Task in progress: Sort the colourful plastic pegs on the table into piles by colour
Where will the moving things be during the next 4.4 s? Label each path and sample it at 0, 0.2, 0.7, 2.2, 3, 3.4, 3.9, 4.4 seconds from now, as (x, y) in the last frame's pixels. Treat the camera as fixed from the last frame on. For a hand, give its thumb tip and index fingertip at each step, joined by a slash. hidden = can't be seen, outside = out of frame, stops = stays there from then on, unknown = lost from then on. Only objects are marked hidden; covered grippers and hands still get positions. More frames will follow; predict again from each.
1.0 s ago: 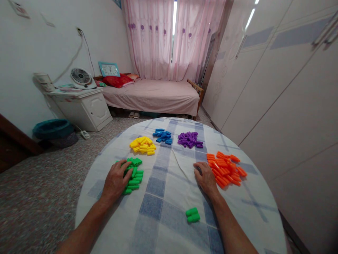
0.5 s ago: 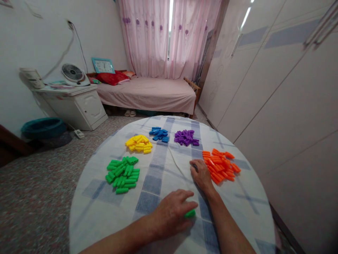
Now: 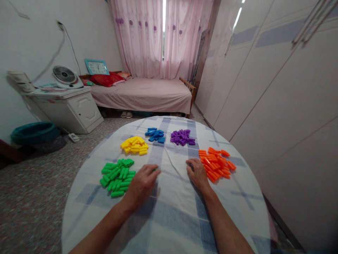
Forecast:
green double peg: (155, 171) (130, 163) hidden hidden hidden hidden hidden hidden
bunch of green pegs: (118, 177) (118, 177) (117, 175) (168, 162) (161, 162) (161, 162) (162, 160) (159, 156)
bunch of orange pegs: (217, 164) (217, 164) (217, 164) (213, 163) (179, 163) (179, 163) (177, 163) (170, 158)
left hand: (154, 178)/(161, 173) (131, 165)/(134, 160) (105, 156)/(107, 153) (152, 147)/(155, 144) stops
right hand: (189, 166)/(186, 163) (190, 166)/(186, 163) (190, 166)/(186, 163) (231, 157)/(230, 155) (201, 147)/(200, 142) (211, 145)/(208, 143) (180, 150)/(178, 147) (188, 126)/(186, 127)

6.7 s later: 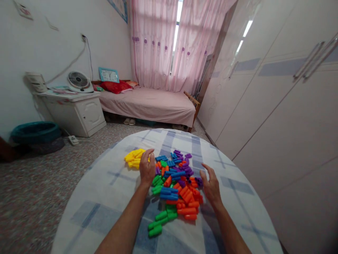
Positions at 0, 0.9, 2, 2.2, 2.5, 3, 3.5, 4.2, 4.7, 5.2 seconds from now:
bunch of green pegs: (158, 188) (158, 188) (161, 204) (167, 192) (163, 182) (160, 178) (160, 178) (156, 186) (160, 184) (167, 194)
bunch of orange pegs: (186, 199) (185, 201) (181, 208) (180, 197) (181, 202) (183, 193) (183, 193) (183, 208) (182, 210) (184, 215)
bunch of purple pegs: (185, 168) (185, 168) (185, 168) (185, 168) (192, 163) (190, 170) (189, 172) (188, 164) (185, 170) (187, 165)
bunch of blue pegs: (173, 172) (173, 172) (177, 186) (177, 176) (175, 173) (170, 172) (171, 174) (175, 181) (174, 181) (175, 188)
bunch of yellow pegs: (135, 158) (159, 166) (161, 174) (162, 170) (167, 160) (164, 164) (168, 166) stops
left hand: (150, 154)/(153, 151) (165, 161)/(165, 156) (161, 208)/(165, 184) (165, 189)/(168, 173) (173, 172)/(174, 158) (156, 149)/(159, 148) (174, 145)/(175, 148) (163, 172)/(166, 167) (159, 166)/(159, 161) (178, 175)/(182, 168)
right hand: (201, 172)/(200, 165) (200, 176)/(199, 171) (178, 221)/(183, 190) (179, 198)/(180, 180) (180, 168)/(178, 162) (189, 151)/(188, 149) (175, 151)/(173, 148) (188, 177)/(184, 171) (190, 173)/(190, 167) (184, 180)/(183, 169)

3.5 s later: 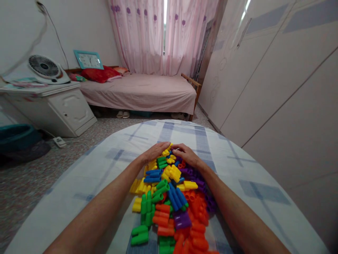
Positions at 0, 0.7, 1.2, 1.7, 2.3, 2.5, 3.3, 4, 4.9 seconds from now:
bunch of green pegs: (152, 200) (147, 216) (156, 202) (164, 231) (165, 205) (167, 200) (165, 204) (163, 223) (158, 227)
bunch of orange pegs: (190, 222) (192, 249) (189, 239) outside (185, 236) (185, 214) (188, 225) (193, 228) (188, 221)
bunch of purple pegs: (195, 180) (195, 180) (190, 182) (194, 182) (202, 194) (202, 194) (195, 182) (200, 190) (201, 184)
bunch of blue pegs: (170, 187) (175, 209) (175, 201) (175, 228) (175, 196) (174, 187) (171, 166) stops
bunch of yellow pegs: (165, 174) (163, 193) (167, 186) (162, 192) (155, 184) (151, 181) (169, 185) (170, 197) (164, 189)
left hand: (171, 144)/(174, 148) (153, 199)/(160, 187) (150, 180)/(152, 170) (179, 204)/(186, 188) outside/(173, 215) (171, 222)/(172, 193) (153, 160)/(157, 156) outside/(153, 205) outside/(75, 252)
right hand: (174, 151)/(171, 147) (197, 205)/(189, 194) (198, 187)/(196, 174) (190, 212)/(187, 189) outside/(179, 225) (184, 225)/(180, 198) (191, 155)/(187, 151) (209, 187)/(206, 175) outside/(208, 234)

